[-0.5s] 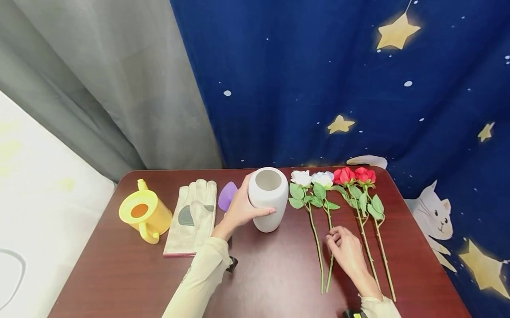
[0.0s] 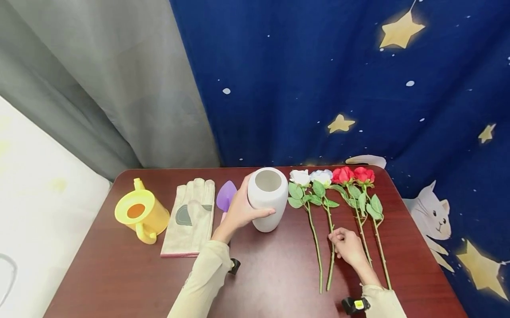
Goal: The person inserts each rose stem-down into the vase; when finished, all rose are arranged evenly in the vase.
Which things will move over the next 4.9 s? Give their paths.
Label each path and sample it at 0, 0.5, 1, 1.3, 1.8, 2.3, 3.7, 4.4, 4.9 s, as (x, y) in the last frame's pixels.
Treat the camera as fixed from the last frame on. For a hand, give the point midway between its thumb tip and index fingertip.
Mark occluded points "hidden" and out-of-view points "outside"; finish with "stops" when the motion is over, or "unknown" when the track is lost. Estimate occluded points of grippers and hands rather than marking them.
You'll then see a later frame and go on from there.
pale blue-white rose: (326, 202) (335, 188) (335, 174) (333, 166) (323, 136) (390, 142) (366, 161) (352, 159) (356, 157)
right hand: (327, 238) (332, 227) (332, 218) (331, 212) (323, 190) (339, 180) (304, 171) (294, 171) (303, 167)

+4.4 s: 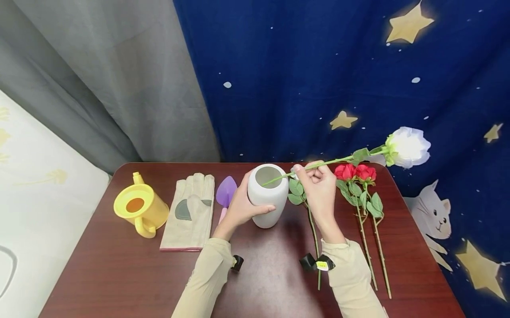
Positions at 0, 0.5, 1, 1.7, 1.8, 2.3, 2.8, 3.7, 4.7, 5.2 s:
pale blue-white rose: (355, 157) (359, 156) (356, 156) (335, 145) (334, 144) (320, 132) (258, 131) (252, 164) stops
right hand: (295, 169) (304, 164) (317, 158) (298, 156) (297, 156) (287, 153) (268, 162) (278, 170) (312, 218) (306, 218)

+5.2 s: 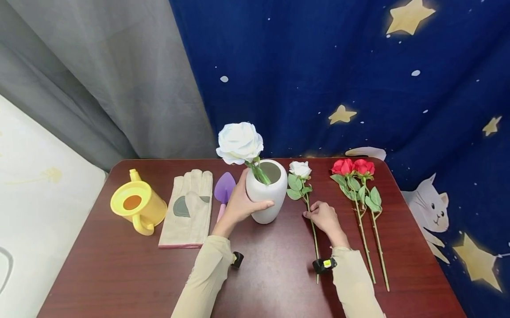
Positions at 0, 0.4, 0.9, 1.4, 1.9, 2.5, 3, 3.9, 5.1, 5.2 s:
cream white rose: (307, 196) (310, 195) (317, 197) (321, 198) (336, 186) (361, 186) (365, 181) (378, 159) (355, 135) (350, 135)
right hand: (304, 214) (306, 212) (311, 211) (316, 212) (323, 196) (348, 188) (359, 178) (358, 159) (319, 146) (312, 148)

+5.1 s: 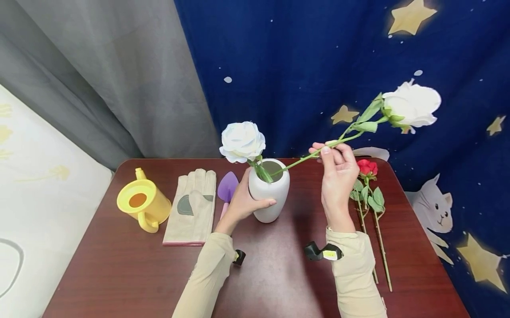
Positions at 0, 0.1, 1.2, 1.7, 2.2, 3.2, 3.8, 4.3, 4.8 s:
cream white rose: (356, 134) (350, 134) (269, 149) stops
red rose: (357, 197) (357, 197) (357, 197) (357, 197) (357, 197) (356, 196) (355, 196) (373, 208) (373, 216)
right hand: (320, 145) (314, 147) (287, 161) (334, 184) (367, 205) (354, 224) (343, 214) stops

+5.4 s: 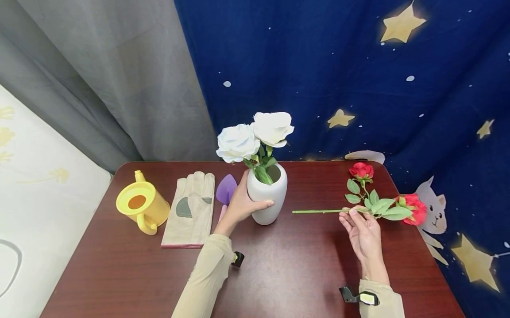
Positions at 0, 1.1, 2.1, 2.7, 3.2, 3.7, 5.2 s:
red rose: (371, 209) (377, 188) (380, 167) (365, 155) (350, 154) (343, 146) (308, 152)
right hand: (349, 211) (348, 184) (334, 170) (317, 164) (300, 165) (293, 164) (285, 167)

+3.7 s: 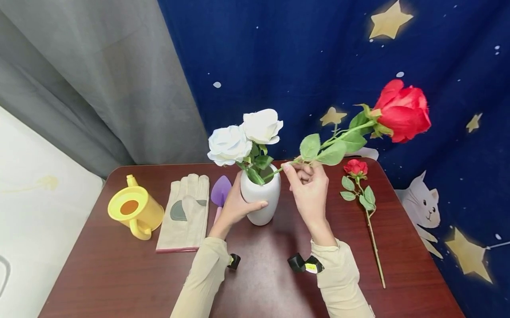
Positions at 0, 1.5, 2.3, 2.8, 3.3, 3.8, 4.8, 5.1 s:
red rose: (333, 144) (300, 151) (279, 167) stops
red rose: (363, 195) (363, 195) (363, 195) (363, 196) (360, 196) (369, 195) (379, 195) (391, 205)
right hand: (285, 164) (278, 167) (329, 199) (371, 216) (355, 212) (355, 204) (348, 201) (354, 201)

